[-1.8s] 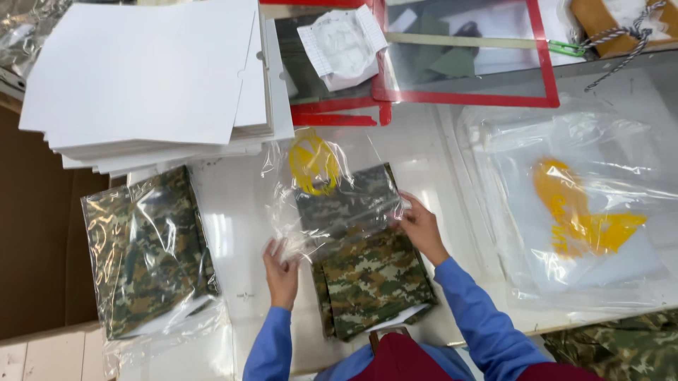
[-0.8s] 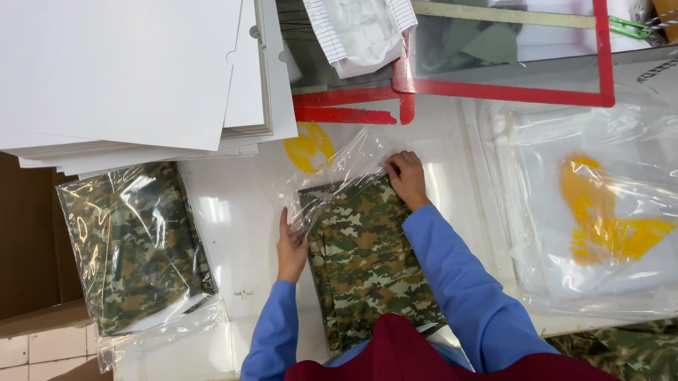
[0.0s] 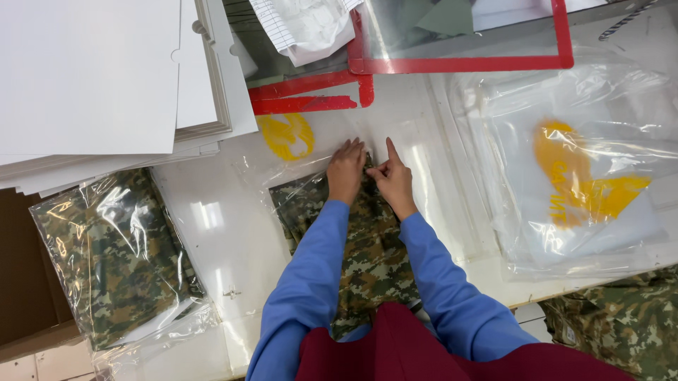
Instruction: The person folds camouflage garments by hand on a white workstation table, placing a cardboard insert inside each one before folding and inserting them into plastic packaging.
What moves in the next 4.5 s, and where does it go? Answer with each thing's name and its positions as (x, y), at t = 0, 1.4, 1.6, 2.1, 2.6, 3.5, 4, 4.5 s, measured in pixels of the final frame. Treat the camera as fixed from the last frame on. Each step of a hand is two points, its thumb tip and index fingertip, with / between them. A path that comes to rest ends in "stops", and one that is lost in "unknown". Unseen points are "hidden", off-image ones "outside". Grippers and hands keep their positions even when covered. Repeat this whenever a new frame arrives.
folded camouflage shirt: (355, 249) (350, 227) (327, 196) (333, 355) (86, 270) (82, 265) stops
clear plastic bag with yellow emblem: (307, 153) (349, 214) (325, 175) (327, 301) (106, 257) (90, 269) stops
camouflage T-shirt: (620, 323) (620, 323) (620, 323) (620, 323) (620, 323) (620, 323) (620, 323) outside
left hand: (368, 155)/(367, 146) (315, 326)/(313, 305) (274, 286)/(275, 265) outside outside unknown
right hand: (374, 176)/(389, 144) (428, 299)/(421, 284) (425, 245)/(416, 230) (396, 322)/(373, 310) (175, 352)/(144, 353) (291, 365)/(283, 352) (425, 375)/(424, 364) (649, 353)/(669, 360)

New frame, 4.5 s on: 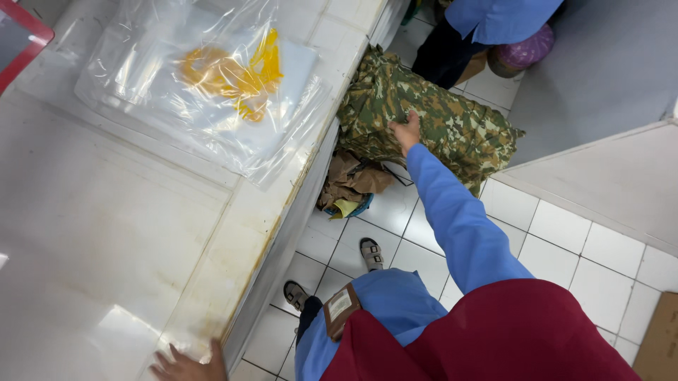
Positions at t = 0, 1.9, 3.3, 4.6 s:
camouflage T-shirt: (429, 122) outside (99, 290) (55, 285)
right hand: (389, 123)/(413, 113) (107, 57)/(88, 44) (205, 270)/(199, 256) (87, 145)/(64, 114)

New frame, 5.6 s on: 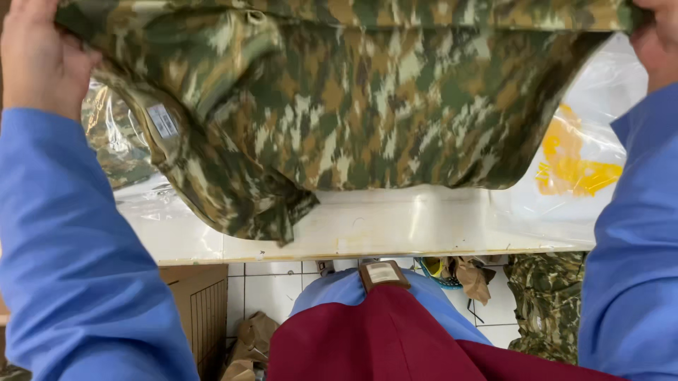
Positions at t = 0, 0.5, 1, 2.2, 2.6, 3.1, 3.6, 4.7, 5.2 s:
camouflage T-shirt: (344, 106) (336, 115) (358, 155) (369, 145) (369, 145) (369, 145) (369, 145) (371, 142) (372, 134)
white cardboard insert: outside outside outside outside outside (351, 83) (289, 143) (280, 149) (301, 132)
left hand: outside (86, 143)/(45, 122) (228, 244)/(203, 242) (254, 8)/outside outside (383, 209)/(395, 200) (221, 208)/(201, 196) (251, 256)/(265, 258) (249, 166)/(254, 159)

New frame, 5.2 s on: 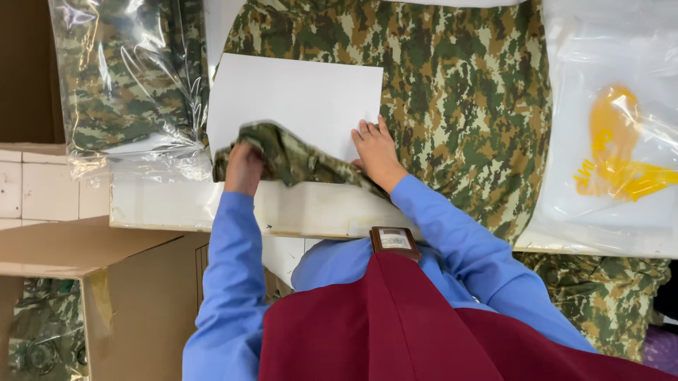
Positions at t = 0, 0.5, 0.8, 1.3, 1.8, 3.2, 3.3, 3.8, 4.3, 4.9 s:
camouflage T-shirt: (403, 111) (410, 106) (404, 105) (401, 112) (403, 122) (390, 156) (389, 158) (439, 158) (450, 156) (463, 164)
left hand: (258, 138)/(265, 129) (272, 98)/(266, 77) (273, 92)/(269, 92) (277, 100)/(272, 101) (286, 149)/(271, 143) (283, 161)/(276, 166) (282, 161)/(276, 166) (308, 173)/(290, 155) (313, 161)/(308, 159) (307, 152)/(303, 150)
right hand: (352, 169)/(353, 135) (437, 206)/(437, 185) (550, 164)/(548, 155) (539, 123)/(559, 128) (552, 132)/(591, 116) (540, 132)/(568, 134) (547, 133)/(562, 134) (509, 122)/(527, 115) (319, 161)/(332, 140) (322, 165)/(315, 154)

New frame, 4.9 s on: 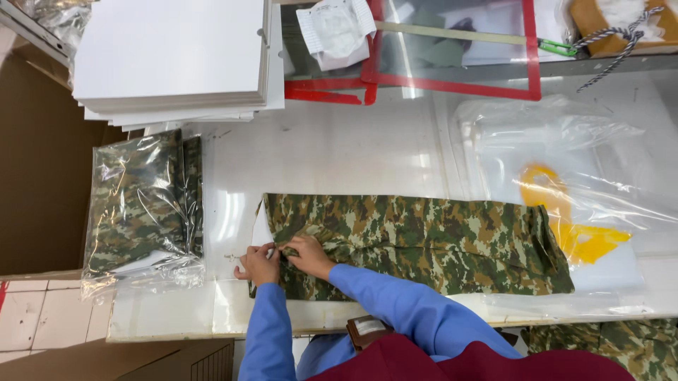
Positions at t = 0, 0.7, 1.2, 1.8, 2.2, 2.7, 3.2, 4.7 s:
camouflage T-shirt: (413, 243) (417, 239) (392, 241) (396, 242) (389, 239) (380, 242) (387, 245) (363, 187)
white cardboard insert: (262, 230) (262, 230) (262, 230) (262, 230) (262, 230) (262, 230) (262, 230) (344, 265)
left hand: (279, 250)/(275, 248) (286, 243)/(278, 246) (282, 245)/(277, 249) (285, 246)/(277, 252) (279, 247)/(277, 252) (275, 257)/(272, 261) (275, 255)/(271, 264) (320, 276)/(324, 269)
right hand: (285, 260)/(280, 251) (300, 205)/(288, 198) (340, 43)/(333, 26) (331, 29)/(330, 27) (282, 170)/(277, 175) (263, 251)/(258, 254) (271, 253)/(245, 255) (334, 230)/(329, 217)

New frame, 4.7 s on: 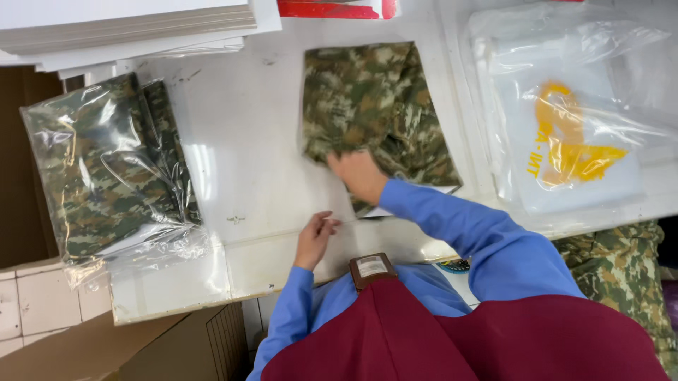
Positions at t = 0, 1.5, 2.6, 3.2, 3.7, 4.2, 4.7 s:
camouflage T-shirt: (373, 122) (362, 160) (344, 133) (340, 129) stops
white cardboard insert: (376, 212) (387, 240) hidden hidden hidden hidden hidden
clear plastic bag with yellow emblem: (572, 143) (572, 143) (572, 143) (509, 131) (413, 144) (384, 142) (382, 175)
left hand: (334, 224)/(334, 216) (363, 234)/(358, 242) (314, 233)/(309, 228) (353, 227)/(348, 211) (353, 201)/(340, 185) (347, 194)/(348, 193) (362, 210)/(375, 200)
right hand: (342, 175)/(334, 161) (430, 200)/(429, 193) (403, 206)/(410, 181) (505, 193)/(494, 165) (409, 201)/(423, 171) (425, 153)/(431, 139) (443, 155)/(407, 152)

